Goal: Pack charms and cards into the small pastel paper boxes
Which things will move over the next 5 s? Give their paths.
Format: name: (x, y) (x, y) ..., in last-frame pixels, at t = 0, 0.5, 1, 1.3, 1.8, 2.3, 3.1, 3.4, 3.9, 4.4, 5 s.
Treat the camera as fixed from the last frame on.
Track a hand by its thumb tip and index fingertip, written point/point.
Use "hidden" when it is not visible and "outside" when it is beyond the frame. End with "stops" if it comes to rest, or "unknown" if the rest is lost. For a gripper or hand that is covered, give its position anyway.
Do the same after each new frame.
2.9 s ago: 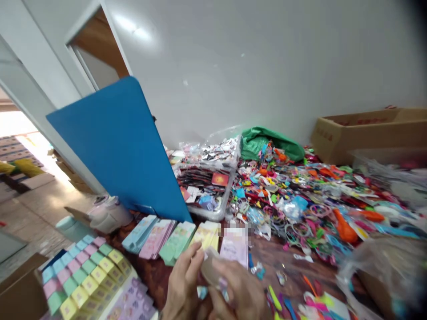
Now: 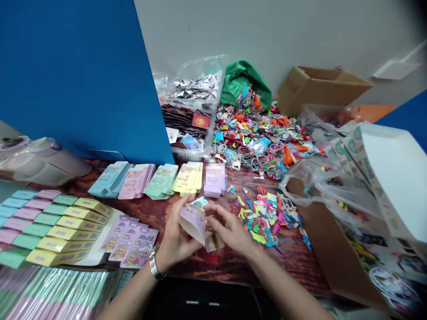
purple paper box: (193, 223) (188, 214) (200, 219) (200, 220) (204, 224) (207, 224) (210, 219) (209, 221) (208, 222) (206, 220) (210, 222)
shiny gold card: (213, 241) (213, 236) (212, 211) (202, 218) (205, 219) (208, 220) hidden hidden hidden hidden hidden
red loop charm: hidden hidden hidden hidden hidden (247, 192) (222, 207) (214, 213) (212, 214) hidden hidden
left hand: (205, 231)/(186, 196) (192, 224)/(183, 197) (205, 228)/(198, 207) (205, 229)/(195, 207) (206, 231)/(199, 208) (206, 231)/(202, 209) (213, 227)/(207, 206) (210, 229)/(204, 206) (210, 229)/(204, 205) (209, 226)/(203, 204) (210, 229)/(205, 207)
right hand: (208, 220)/(203, 210) (217, 229)/(215, 220) (222, 221)/(218, 209) (239, 211)/(234, 203) (240, 207)/(236, 202) (246, 189)/(245, 189) (225, 204)/(224, 203) (219, 209)/(216, 209) (216, 215)/(213, 214) (218, 216)/(213, 215) (239, 202)/(236, 194)

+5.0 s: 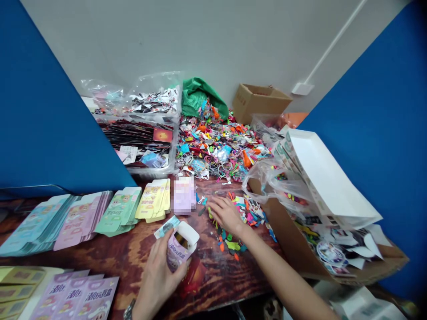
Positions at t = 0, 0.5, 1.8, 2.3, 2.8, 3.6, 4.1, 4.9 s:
purple paper box: (181, 247) (179, 249) (180, 251) (182, 252) (188, 253) (189, 258) (188, 264) (189, 268)
left hand: (183, 255)/(174, 230) (179, 259)/(171, 233) (180, 262)/(173, 234) (179, 261)/(174, 233) (186, 262)/(181, 234) (190, 267)/(184, 238) (189, 271)/(183, 240) (190, 275)/(185, 242)
right hand: (211, 214)/(207, 206) (203, 209)/(200, 197) (203, 197)/(198, 196) (200, 183)/(197, 182) (218, 185)/(215, 183) (226, 232)/(220, 213) (235, 240)/(231, 228) (234, 218)/(231, 212)

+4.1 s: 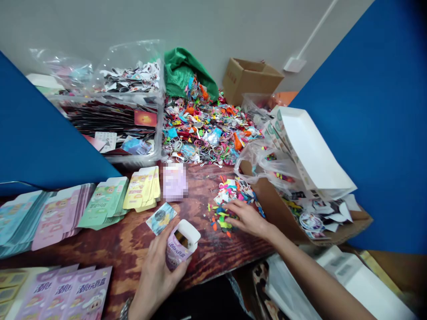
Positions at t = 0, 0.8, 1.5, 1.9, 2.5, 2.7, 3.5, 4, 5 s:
purple paper box: (181, 245) (182, 249) (172, 251) (167, 260) (166, 254) (163, 249) (181, 245) (175, 237) (171, 235)
yellow charm: hidden hidden hidden hidden hidden hidden hidden (228, 183) (174, 230)
small pile of colorful charms: (232, 204) (226, 202) (222, 202) (222, 201) (222, 199) (223, 199) (223, 204) stops
left hand: (182, 251)/(175, 225) (184, 255)/(177, 226) (178, 253)/(160, 222) (177, 263)/(152, 227) (173, 259)/(156, 227) (170, 257)/(155, 230) (176, 250)/(169, 224) (176, 242)/(164, 218) (173, 242)/(164, 218)
right hand: (226, 218)/(222, 208) (225, 199)/(223, 193) (226, 201)/(228, 192) (227, 201)/(227, 197) (233, 199)/(231, 197) (233, 196)/(230, 195) (223, 178)/(219, 178) (231, 184)/(226, 182) (181, 233)/(171, 230)

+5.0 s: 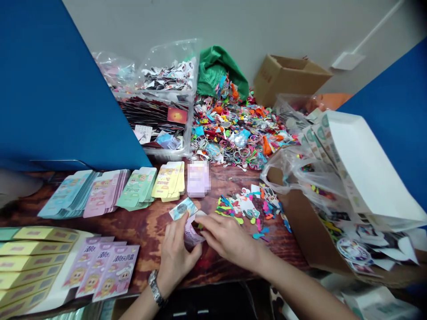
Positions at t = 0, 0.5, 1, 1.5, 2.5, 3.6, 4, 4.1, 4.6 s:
purple paper box: (194, 231) (193, 231) (192, 227) (198, 228) (193, 223) (186, 254) (180, 256) (183, 258) (183, 259)
pink loop charm: hidden hidden (244, 154) (243, 162) (207, 225) (183, 247) (180, 249) (188, 246) (189, 251)
left hand: (194, 238)/(189, 213) (193, 237)/(185, 214) (190, 233)/(183, 211) (196, 235)/(190, 212) (201, 228)/(189, 207) (194, 257)/(183, 229) (191, 261)/(177, 233) stops
right hand: (205, 231)/(196, 226) (235, 180)/(233, 176) (241, 160)/(242, 155) (242, 163)/(240, 160) (209, 222)/(209, 225) (198, 264)/(190, 251) (189, 271)/(185, 258) (190, 279)/(189, 265) (194, 278)/(186, 255)

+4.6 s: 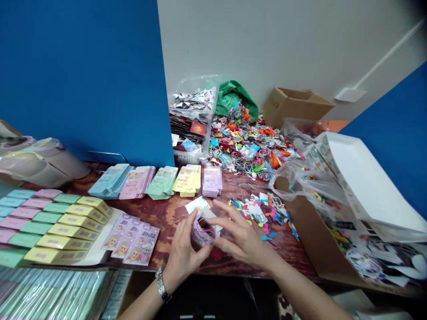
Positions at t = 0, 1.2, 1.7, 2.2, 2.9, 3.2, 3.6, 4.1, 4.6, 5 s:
purple paper box: (203, 231) (202, 233) (203, 232) (197, 234) (149, 241) (133, 248) (142, 251) (150, 250) stops
purple paper box: hidden hidden hidden (208, 176) (208, 176) (209, 180) (211, 182) (215, 202) (206, 217) (206, 213)
left hand: (208, 240)/(197, 211) (207, 239)/(198, 215) (205, 238)/(193, 209) (202, 239)/(187, 210) (157, 242)/(155, 222) (164, 240)/(164, 221) (183, 242)/(186, 222) (214, 221)/(200, 194) (207, 221)/(195, 198) (204, 226)/(194, 198)
right hand: (213, 241)/(207, 225) (215, 228)/(207, 219) (213, 226)/(205, 222) (208, 239)/(200, 219) (195, 181)/(192, 170) (210, 189)/(208, 170) (210, 191)/(206, 169) (218, 186)/(212, 178) (208, 210)/(200, 205) (216, 220)/(208, 210)

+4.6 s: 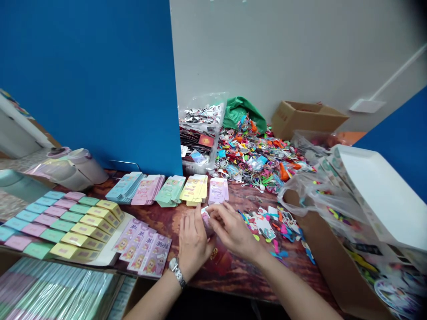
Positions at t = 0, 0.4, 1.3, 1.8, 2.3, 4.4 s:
purple paper box: (207, 221) (207, 218) (204, 219) (199, 221) (199, 222) (171, 216)
dark red card with gold emblem: (216, 256) (216, 256) (216, 256) (216, 256) (216, 256) (220, 214)
left hand: (212, 231)/(201, 206) (208, 236)/(199, 206) (201, 229)/(204, 220) (198, 236)/(198, 214) (202, 238)/(191, 212) (183, 224)/(175, 207)
right hand: (212, 218)/(204, 213) (220, 229)/(212, 219) (212, 242)/(205, 234) (211, 220)/(206, 218) (213, 228)/(201, 218) (236, 217)/(230, 210)

